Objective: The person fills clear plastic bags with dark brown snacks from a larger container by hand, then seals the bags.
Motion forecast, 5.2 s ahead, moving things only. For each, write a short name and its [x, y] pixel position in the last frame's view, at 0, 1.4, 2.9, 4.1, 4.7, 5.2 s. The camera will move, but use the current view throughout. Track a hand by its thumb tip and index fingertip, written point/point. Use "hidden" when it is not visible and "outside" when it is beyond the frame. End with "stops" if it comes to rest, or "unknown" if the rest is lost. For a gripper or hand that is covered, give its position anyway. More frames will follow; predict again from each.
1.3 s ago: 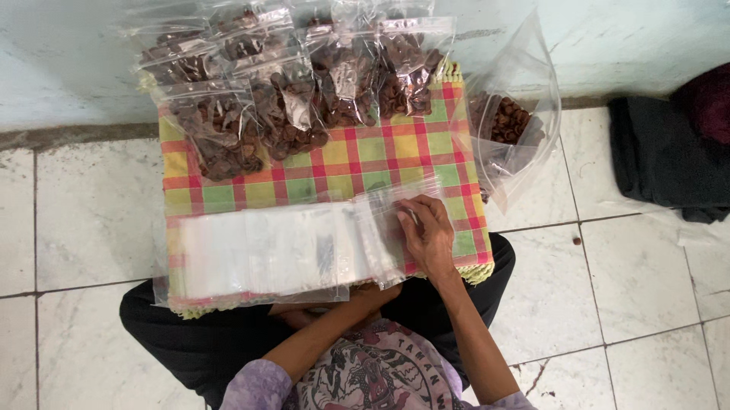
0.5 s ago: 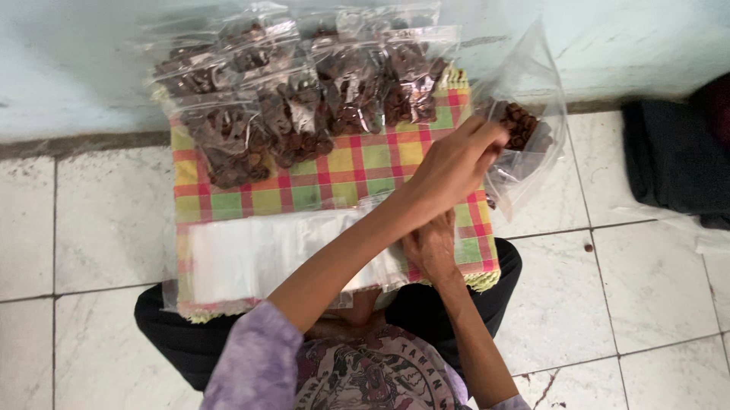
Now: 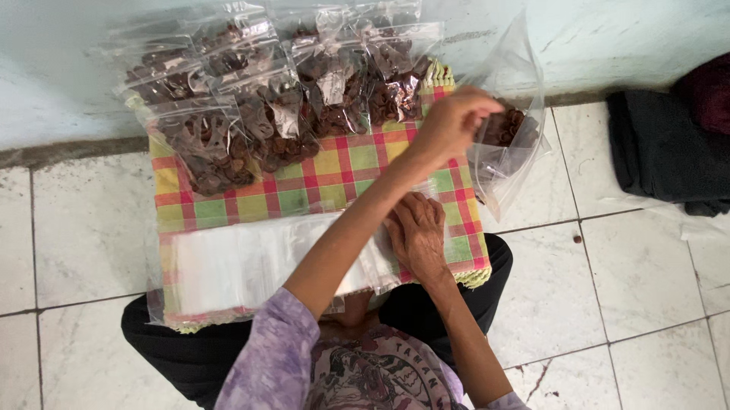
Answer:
small clear zip bag: hidden [426, 229] [406, 220] [383, 182] [384, 171] [379, 163]
left hand: [474, 119]/[499, 108] [519, 123]/[526, 124] [373, 183]/[377, 177] [372, 172]/[373, 170] [371, 175]/[373, 169] [367, 170]/[368, 163]
right hand: [388, 220]/[391, 205] [448, 221]/[477, 211] [423, 241]/[409, 233] [364, 219]/[378, 196] [383, 174]/[388, 166] [376, 170]/[378, 164]

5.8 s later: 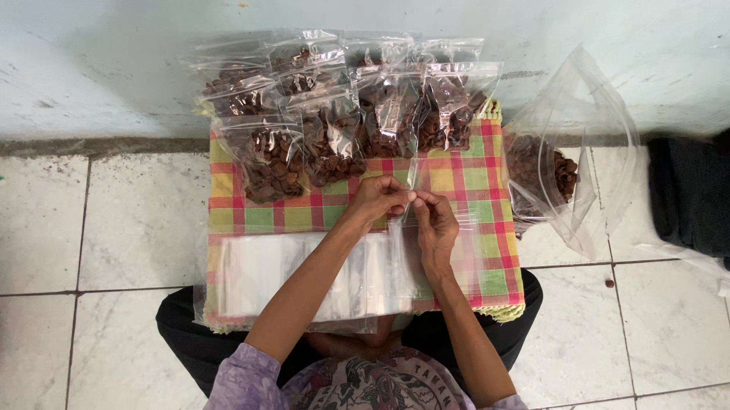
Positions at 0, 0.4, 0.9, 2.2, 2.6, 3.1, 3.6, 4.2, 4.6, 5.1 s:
small clear zip bag: [424, 189] [424, 188] [424, 190] [425, 191] [427, 192] [428, 190] [433, 189] [438, 170] [432, 168] [429, 167]
right hand: [417, 197]/[419, 191] [418, 197]/[418, 192] [418, 196]/[417, 195] [416, 199]/[415, 194] [416, 198]/[413, 194] [409, 204]/[411, 203] [419, 211]/[419, 212] [407, 198]/[414, 186] [404, 201]/[408, 189] [405, 201]/[409, 189]

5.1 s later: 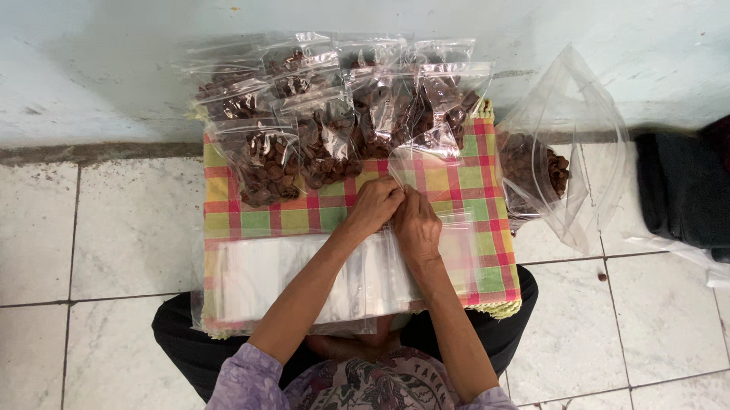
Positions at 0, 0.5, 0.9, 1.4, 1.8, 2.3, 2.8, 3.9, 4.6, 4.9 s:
left hand: [400, 190]/[399, 198] [405, 194]/[401, 205] [396, 182]/[394, 182] [403, 200]/[408, 183] [410, 189]/[415, 172] [409, 193]/[412, 193] [400, 193]/[404, 189] [407, 200]/[412, 177] [405, 202]/[401, 206] [413, 204]/[406, 202]
right hand: [403, 201]/[406, 189] [426, 192]/[422, 193] [400, 198]/[402, 199] [428, 197]/[426, 176] [425, 196]/[421, 185] [414, 195]/[425, 171] [408, 201]/[416, 179] [374, 224]/[410, 187] [414, 214]/[399, 180] [422, 198]/[419, 180]

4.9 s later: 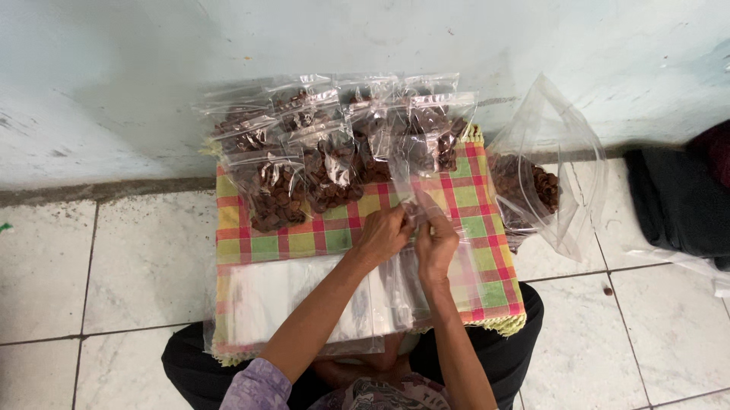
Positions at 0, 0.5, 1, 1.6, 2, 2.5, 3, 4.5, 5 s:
small clear zip bag: [417, 180] [405, 187] [419, 188] [420, 183] [425, 182] [396, 213] [400, 218] [400, 219] [430, 209]
left hand: [412, 222]/[405, 221] [412, 226]/[410, 225] [412, 233]/[403, 234] [413, 234]/[406, 234] [417, 225]/[409, 231] [392, 176]/[403, 166] [410, 211]/[396, 164] [387, 181]/[387, 168] [434, 238]/[437, 194]
right hand: [420, 215]/[415, 198] [402, 211]/[412, 189] [393, 211]/[423, 179] [405, 206]/[423, 173] [402, 213]/[418, 172] [364, 260]/[382, 213] [355, 262]/[381, 220] [384, 255]/[389, 220] [488, 202]/[439, 183]

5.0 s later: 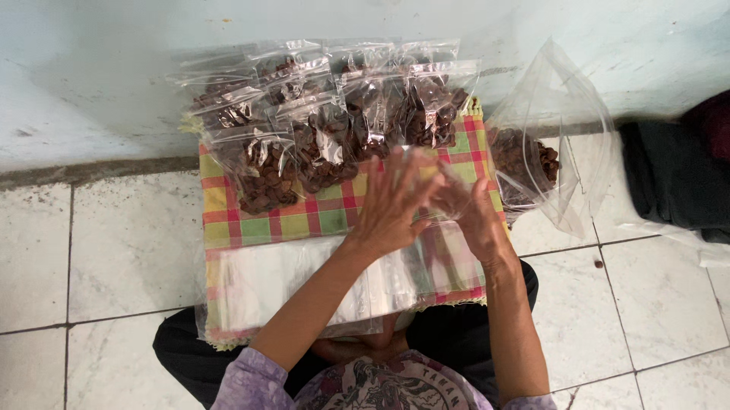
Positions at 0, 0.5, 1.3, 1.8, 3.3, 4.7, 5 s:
small clear zip bag: [430, 188] [427, 190] [417, 164] [402, 166] [342, 122] [189, 238] [220, 223]
stack of empty zip bags: [338, 280] [338, 280] [338, 280] [338, 280] [328, 283] [305, 286] [302, 285]
left hand: [433, 217]/[438, 172] [421, 208]/[413, 147] [419, 187]/[409, 146] [406, 185]/[395, 145] [380, 152]/[341, 98] [222, 235]/[158, 212] [252, 222]/[195, 194]
right hand: [493, 179]/[439, 159] [437, 225]/[434, 185] [489, 172]/[516, 163] [469, 217]/[472, 196] [355, 265]/[347, 224] [305, 259]/[303, 226] [306, 254]/[304, 212]

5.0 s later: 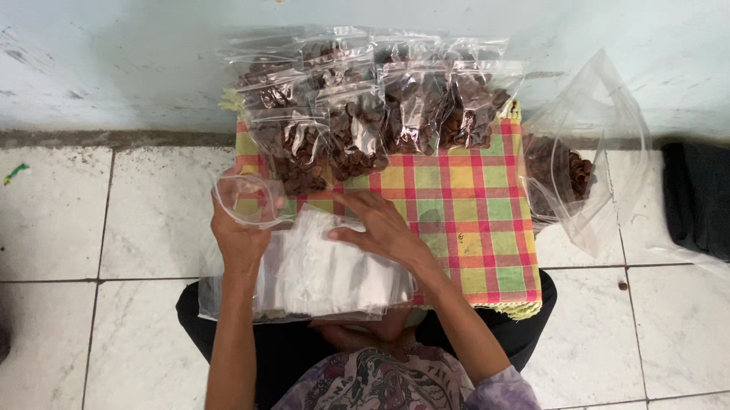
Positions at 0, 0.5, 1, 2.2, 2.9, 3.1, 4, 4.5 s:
small clear zip bag: [251, 199] [481, 168] [477, 176] [471, 171] [475, 169] stops
handful of brown snacks: hidden hidden hidden hidden [566, 163] [581, 157] [571, 170] [570, 174]
left hand: [280, 202]/[231, 169] [484, 186]/[472, 142] [483, 193]/[474, 156] [481, 189]/[469, 159] [482, 188]/[472, 157] [482, 189]/[472, 155] [482, 188]/[473, 156] [477, 190]/[475, 157]
right hand: [329, 239]/[331, 198] [622, 149]/[599, 137] [549, 165]/[552, 149] [531, 176]/[531, 171] [569, 144]/[565, 144] [608, 144]/[591, 151] [583, 156]/[582, 151] [583, 153]/[583, 150]

